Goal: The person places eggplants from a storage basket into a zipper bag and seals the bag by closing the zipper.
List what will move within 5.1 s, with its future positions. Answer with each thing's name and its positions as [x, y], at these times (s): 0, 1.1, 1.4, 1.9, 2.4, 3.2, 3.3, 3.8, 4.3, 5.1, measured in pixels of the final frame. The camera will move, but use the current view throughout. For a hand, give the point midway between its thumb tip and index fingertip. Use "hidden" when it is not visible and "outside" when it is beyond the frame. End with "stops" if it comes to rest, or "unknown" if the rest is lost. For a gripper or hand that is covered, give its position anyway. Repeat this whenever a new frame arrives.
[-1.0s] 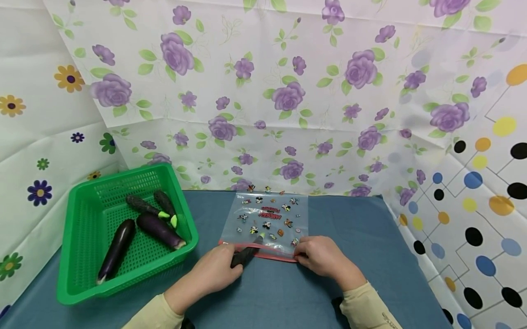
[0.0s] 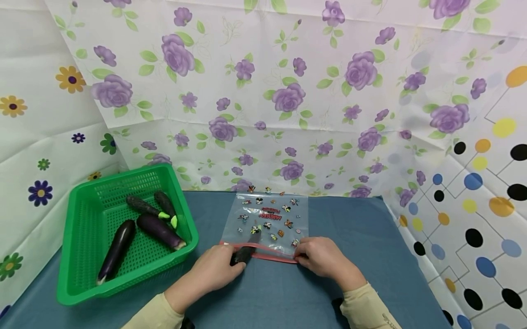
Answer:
small dark green cucumber: [248, 248] [247, 240] [246, 237] [244, 235] stops
left hand: [239, 261] [241, 257] [241, 257] [241, 254] [240, 251] [242, 250] [242, 248] [241, 248] stops

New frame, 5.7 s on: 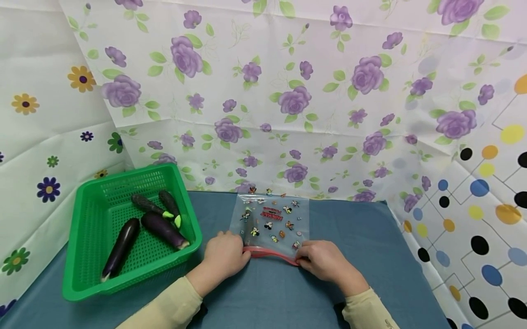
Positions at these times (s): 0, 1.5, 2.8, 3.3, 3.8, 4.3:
left hand: [239, 251] [235, 245] [236, 226] [213, 212] [195, 211] [183, 215]

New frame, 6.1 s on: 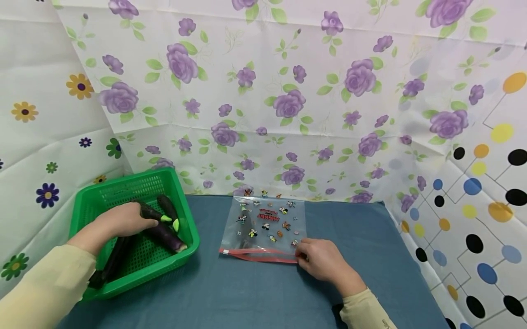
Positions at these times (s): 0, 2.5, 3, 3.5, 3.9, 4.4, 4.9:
long slender dark purple eggplant: [119, 250] hidden hidden [127, 241] [132, 233] [139, 226] [140, 221]

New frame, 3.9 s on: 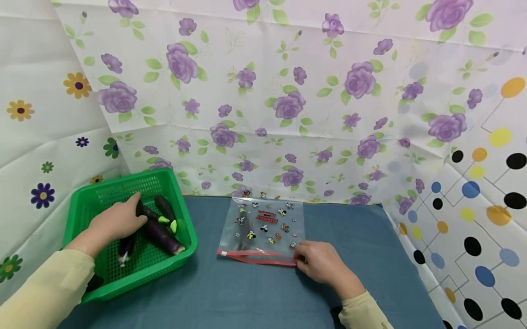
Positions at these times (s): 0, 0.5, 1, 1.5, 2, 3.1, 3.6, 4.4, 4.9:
long slender dark purple eggplant: [129, 234] [136, 227] [138, 222] [144, 220] [153, 221] [183, 225] [194, 228] [213, 237] [217, 242]
left hand: [142, 204] [139, 198] [146, 194] [156, 191] [168, 191] [197, 193] [208, 195] [226, 206] [232, 212]

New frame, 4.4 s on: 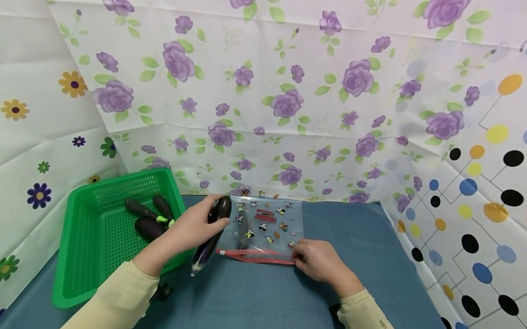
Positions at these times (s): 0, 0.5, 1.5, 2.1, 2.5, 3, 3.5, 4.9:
long slender dark purple eggplant: [211, 236] [216, 242] [224, 256] [229, 263] [232, 269] [235, 277] [235, 280] [236, 283]
left hand: [224, 205] [230, 212] [242, 228] [246, 239] [251, 247] [256, 258] [257, 262] [255, 264]

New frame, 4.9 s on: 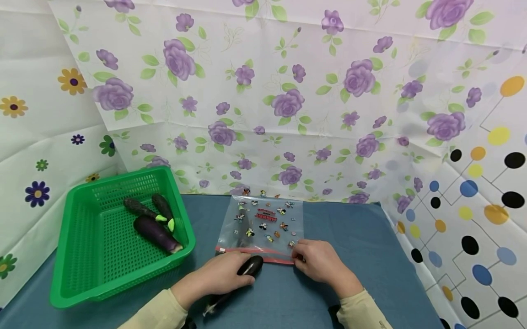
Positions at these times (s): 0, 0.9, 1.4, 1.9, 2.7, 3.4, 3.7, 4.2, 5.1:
long slender dark purple eggplant: [236, 283] [238, 280] [239, 277] [237, 272] [239, 267] [242, 262] [242, 260] [245, 256] [248, 251]
left hand: [255, 265] [249, 263] [248, 260] [243, 257] [243, 251] [239, 254] [240, 255] [244, 262] [239, 262]

